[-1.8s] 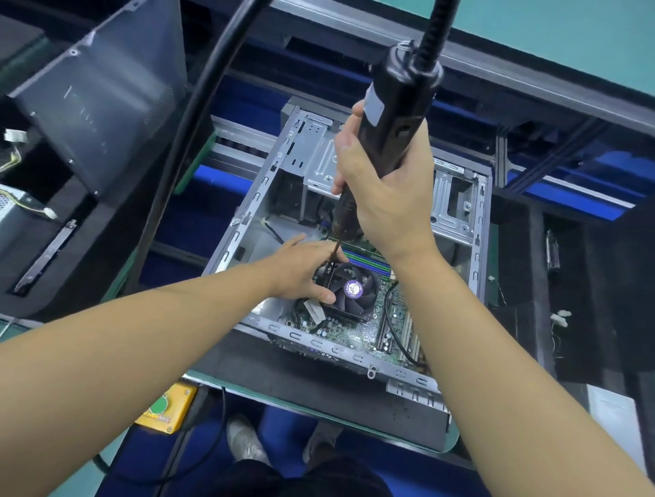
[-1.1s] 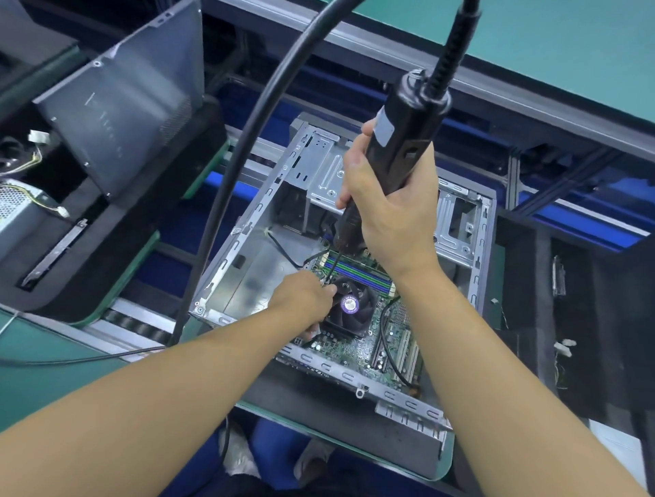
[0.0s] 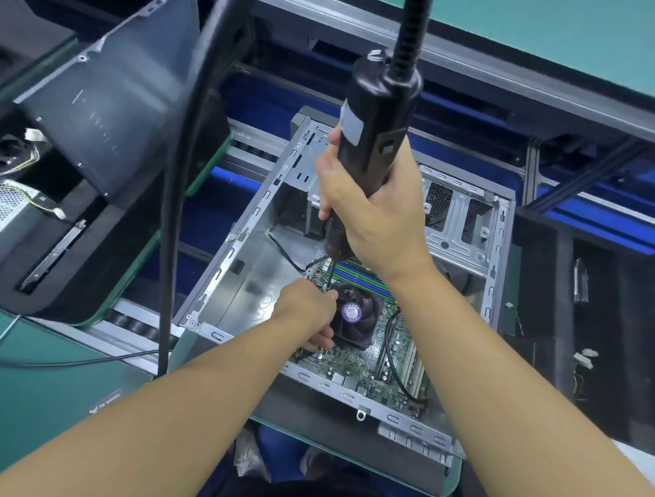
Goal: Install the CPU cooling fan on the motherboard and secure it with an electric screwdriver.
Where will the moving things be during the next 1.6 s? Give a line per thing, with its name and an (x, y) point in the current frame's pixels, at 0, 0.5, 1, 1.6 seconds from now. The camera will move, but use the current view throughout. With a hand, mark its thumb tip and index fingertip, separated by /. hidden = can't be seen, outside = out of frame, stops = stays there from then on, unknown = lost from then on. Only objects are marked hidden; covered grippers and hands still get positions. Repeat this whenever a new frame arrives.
black corded electric screwdriver: (368, 154) (344, 166) (350, 162) (469, 119)
right hand: (319, 151)/(334, 138) (296, 168)/(315, 157) (302, 166)/(319, 166) (412, 97)/(422, 84)

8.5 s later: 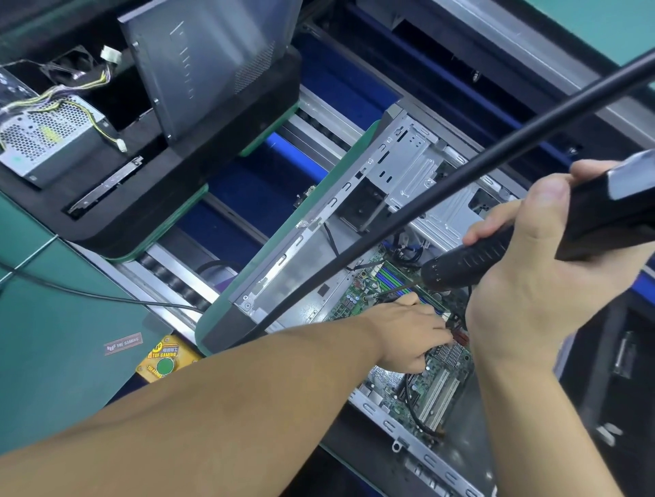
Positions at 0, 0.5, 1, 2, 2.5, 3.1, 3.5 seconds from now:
black corded electric screwdriver: hidden hidden (562, 213) (547, 194) (522, 199) (522, 191) (535, 195)
left hand: (418, 351)/(431, 343) (424, 351)/(428, 346) (421, 353)/(418, 348) (417, 354)/(430, 343) (414, 363)/(430, 348) (419, 350)/(426, 339) (423, 352)/(434, 338)

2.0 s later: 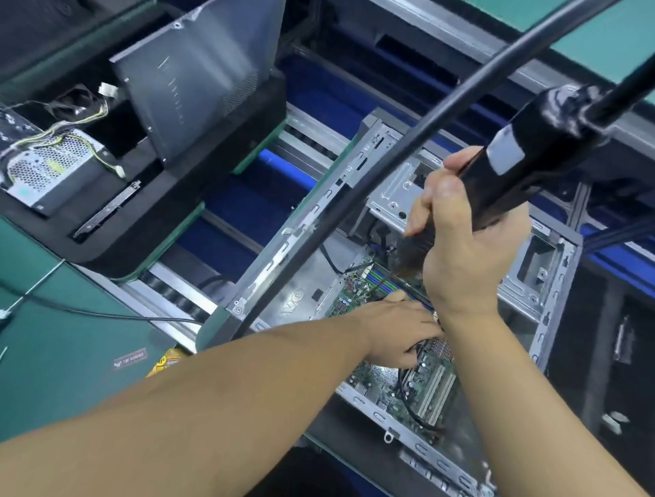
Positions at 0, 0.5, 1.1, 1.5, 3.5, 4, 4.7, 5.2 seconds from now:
black corded electric screwdriver: (493, 184) (472, 190) (469, 183) (479, 186) outside outside outside outside
left hand: (409, 350)/(420, 337) (406, 358)/(417, 341) (410, 345)/(417, 334) (414, 347)/(424, 333) (366, 371)/(391, 294) (358, 344)/(390, 296) (386, 369)/(417, 310) (386, 371)/(416, 312)
right hand: (443, 175)/(445, 168) (414, 180)/(412, 189) (419, 176)/(422, 165) (427, 175)/(421, 185) outside outside outside outside/(647, 267)

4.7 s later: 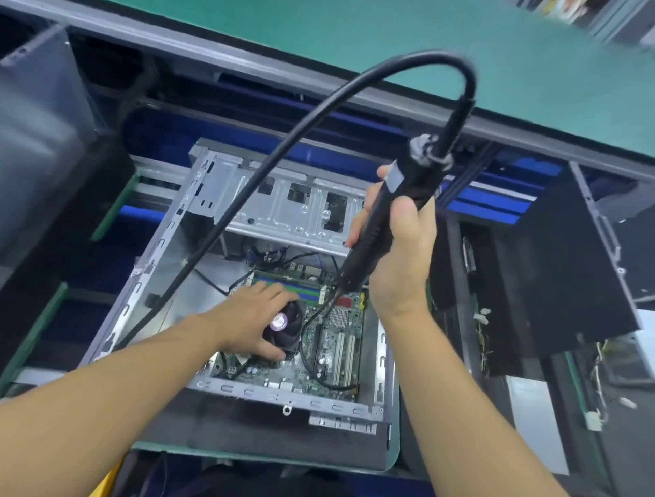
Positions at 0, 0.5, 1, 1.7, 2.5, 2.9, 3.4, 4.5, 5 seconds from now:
black corded electric screwdriver: (389, 213) (385, 220) (385, 219) (386, 217) (386, 249) (385, 250) (361, 252) (378, 214) (379, 216)
right hand: (388, 195)/(379, 188) (396, 199)/(367, 196) (389, 206)/(368, 202) (357, 195)/(361, 199) (358, 229)/(360, 233) (355, 231)/(359, 234) (319, 230)/(327, 241) (350, 191)/(356, 201) (352, 194)/(356, 200)

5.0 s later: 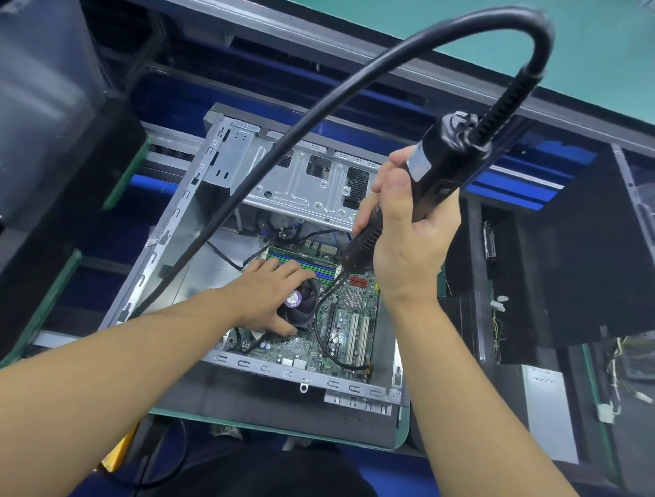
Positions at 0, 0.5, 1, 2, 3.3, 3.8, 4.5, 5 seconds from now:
black corded electric screwdriver: (420, 190) (412, 190) (399, 187) (399, 177) hidden hidden (265, 147) (267, 145)
right hand: (391, 164)/(393, 172) (386, 162)/(390, 166) (361, 160)/(376, 163) (367, 155)/(379, 153) unknown

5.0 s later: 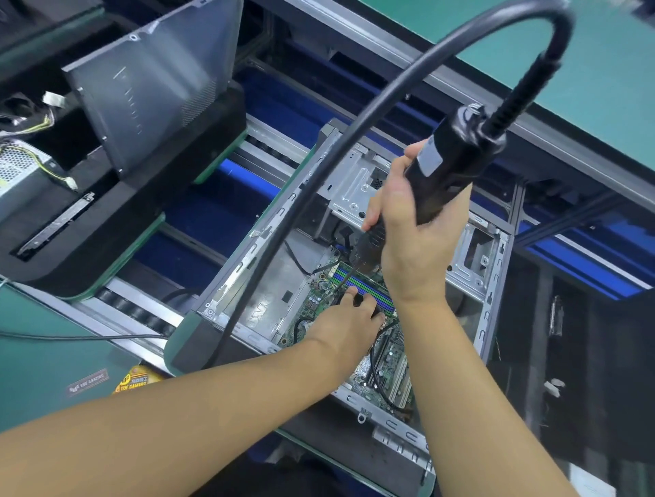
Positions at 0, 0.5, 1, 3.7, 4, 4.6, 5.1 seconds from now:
black corded electric screwdriver: (430, 188) (425, 183) (424, 186) hidden (388, 186) (403, 184) (448, 181)
left hand: (345, 340)/(382, 303) (345, 323)/(361, 310) (345, 335)/(386, 300) unknown
right hand: (390, 169)/(408, 158) (382, 159)/(415, 163) (377, 170)/(392, 165) unknown

